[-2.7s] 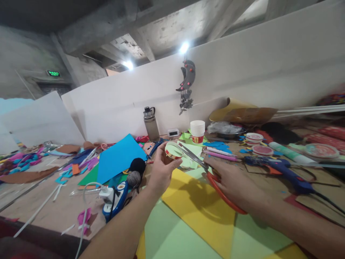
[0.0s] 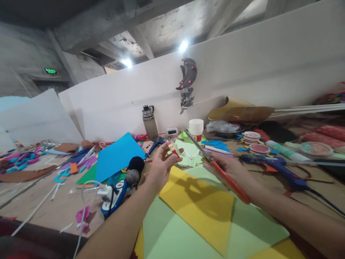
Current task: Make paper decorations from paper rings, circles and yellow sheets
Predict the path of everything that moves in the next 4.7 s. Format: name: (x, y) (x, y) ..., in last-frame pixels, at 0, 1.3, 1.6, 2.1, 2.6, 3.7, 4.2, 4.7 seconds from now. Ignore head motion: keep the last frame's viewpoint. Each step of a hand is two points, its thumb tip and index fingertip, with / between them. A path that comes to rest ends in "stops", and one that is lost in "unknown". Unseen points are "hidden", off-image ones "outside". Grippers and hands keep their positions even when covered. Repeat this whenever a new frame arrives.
red-handled scissors: hidden (209, 164) (207, 170) (209, 166) hidden (217, 159) (220, 153) (215, 159)
paper ring topped with a green circle: (173, 150) (176, 152) (178, 152) (178, 156) (186, 160) (195, 166) (179, 162) (166, 176)
left hand: (177, 154)/(174, 144) (176, 153)/(173, 142) (177, 153)/(174, 143) (183, 156)/(179, 150) (186, 160)/(182, 152) (194, 167)/(191, 153) (177, 159)/(179, 153) (168, 169)/(171, 168)

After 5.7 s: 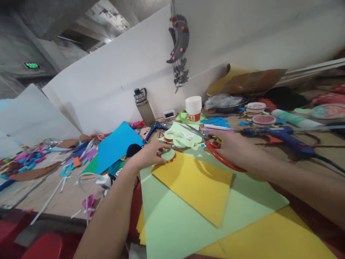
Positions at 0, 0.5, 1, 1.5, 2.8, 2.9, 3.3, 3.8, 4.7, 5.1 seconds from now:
red-handled scissors: (209, 140) (210, 141) (213, 137) (210, 139) (201, 142) stops
paper ring topped with a green circle: (168, 155) (169, 156) (170, 147) (171, 152) (176, 155) (179, 154) (180, 151) (170, 144) (161, 136) (151, 128)
small yellow sheet: (196, 183) (196, 183) (196, 183) (196, 183) (196, 183) (196, 183) (196, 183) (196, 183) (196, 188) (199, 199)
left hand: (167, 161)/(173, 148) (171, 165)/(174, 148) (170, 141)/(175, 142) (172, 148)/(173, 146) (172, 143)/(175, 151) (169, 141)/(169, 150) (175, 145)/(181, 147) (174, 151)/(172, 136) (167, 139)/(159, 130) (155, 128)/(152, 123)
right hand: (205, 145)/(203, 133) (208, 145)/(204, 137) (213, 140)/(212, 134) (211, 141)/(211, 132) (178, 162)/(175, 150) (180, 161)/(176, 147) (179, 157)/(179, 139) (185, 139)/(185, 132) (192, 178)/(186, 150) (184, 170)/(182, 173)

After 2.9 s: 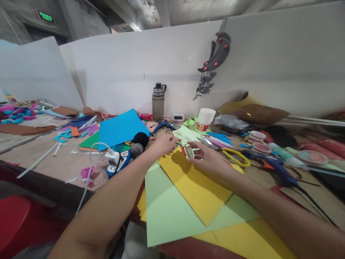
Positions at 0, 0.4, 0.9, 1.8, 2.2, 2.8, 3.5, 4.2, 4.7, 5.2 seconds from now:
paper ring topped with a green circle: (188, 152) (191, 148) (183, 140) (176, 131) (172, 120) (179, 132) (183, 156) (183, 153) (183, 154) (180, 156)
small yellow sheet: (196, 184) (196, 184) (196, 184) (197, 184) (210, 189) (206, 185) (210, 185) (209, 186) (209, 185) (205, 188)
left hand: (180, 138)/(177, 146) (192, 141)/(193, 146) (188, 147)/(185, 134) (181, 135)/(174, 125) (178, 122)/(173, 117) (182, 140)/(181, 124) (184, 168)/(188, 150) (188, 163)/(186, 148) (186, 162)/(185, 149) (182, 165)/(184, 153)
right hand: (187, 158)/(185, 145) (188, 154)/(192, 139) (201, 139)/(200, 134) (194, 175)/(193, 151) (199, 164)/(193, 167) (196, 161)/(197, 164) (201, 162)/(199, 156) (202, 164)/(202, 160) (203, 165)/(203, 157) (206, 164)/(208, 164)

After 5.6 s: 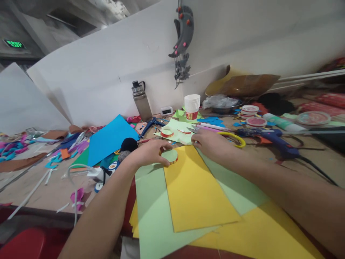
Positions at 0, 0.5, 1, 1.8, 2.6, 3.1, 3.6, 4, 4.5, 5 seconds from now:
left hand: (171, 165)/(174, 150) (172, 164)/(174, 147) (163, 155)/(165, 154) (165, 149)/(166, 150) (168, 156)/(171, 150) (158, 148)/(164, 151) (167, 159)/(170, 154) (168, 159)/(171, 155) (170, 160)/(172, 152) (170, 164)/(172, 155)
right hand: (195, 142)/(193, 143) (193, 139)/(188, 133) (171, 165)/(167, 152) (173, 163)/(169, 152) (172, 162)/(170, 150) (172, 163)/(169, 152) (171, 163)/(168, 152) (172, 161)/(168, 147) (219, 100)/(216, 100) (188, 123)/(187, 126)

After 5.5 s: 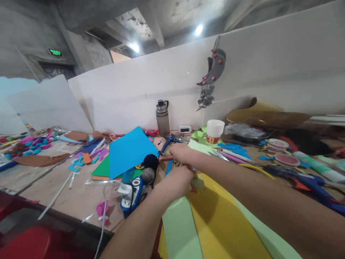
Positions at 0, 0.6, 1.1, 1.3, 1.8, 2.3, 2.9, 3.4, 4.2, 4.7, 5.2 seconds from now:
paper ring topped with a green circle: (197, 185) (197, 184) (197, 182) (196, 182) (201, 179) stops
red and clear pen: (167, 158) (176, 139) (213, 157) (219, 167) (220, 181) (227, 175) (212, 159) (206, 159) (198, 160) (201, 159) (204, 158)
left hand: (194, 190)/(196, 180) (195, 189)/(197, 181) (195, 177)/(195, 171) (188, 164)/(189, 168) (198, 165)/(199, 166) (210, 189)/(209, 189) (211, 195)/(207, 181) (214, 199)/(208, 183) (214, 199)/(208, 183) (213, 198)/(208, 182) (214, 196)/(208, 182)
right hand: (169, 158)/(168, 153) (179, 146)/(173, 137) (208, 162)/(207, 155) (213, 168)/(210, 166) (216, 179)/(206, 174) (219, 170)/(210, 169) (201, 158)/(199, 163) (197, 160)/(197, 167) (192, 163)/(193, 170) (195, 161)/(197, 169) (199, 161)/(201, 168)

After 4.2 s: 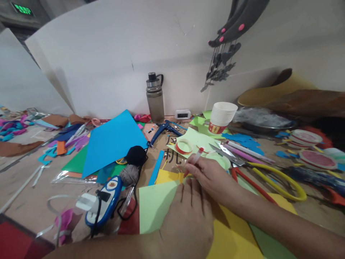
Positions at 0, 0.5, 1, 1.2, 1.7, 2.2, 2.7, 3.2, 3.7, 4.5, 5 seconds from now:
red and clear pen: (195, 159) (198, 157) (203, 156) (205, 155) (209, 157) (216, 162) (217, 166) (228, 171) (223, 179) (226, 179) (231, 178)
left hand: (211, 211)/(205, 188) (210, 210)/(205, 188) (212, 209)/(204, 187) (212, 207)/(204, 187) (207, 205)/(203, 188) (202, 206)/(204, 190) (198, 202)/(201, 186) (188, 198)/(203, 187) (191, 198)/(203, 189) (193, 195)/(206, 190) (203, 192)/(208, 199)
right hand: (186, 163)/(186, 171) (190, 160)/(191, 170) (195, 160)/(197, 169) (197, 159)/(199, 170) (200, 161)/(202, 172) (207, 167)/(209, 176) (210, 171)/(210, 180) (219, 177)/(218, 187) (214, 184)/(213, 194) (217, 183)/(215, 193) (221, 182)/(219, 191)

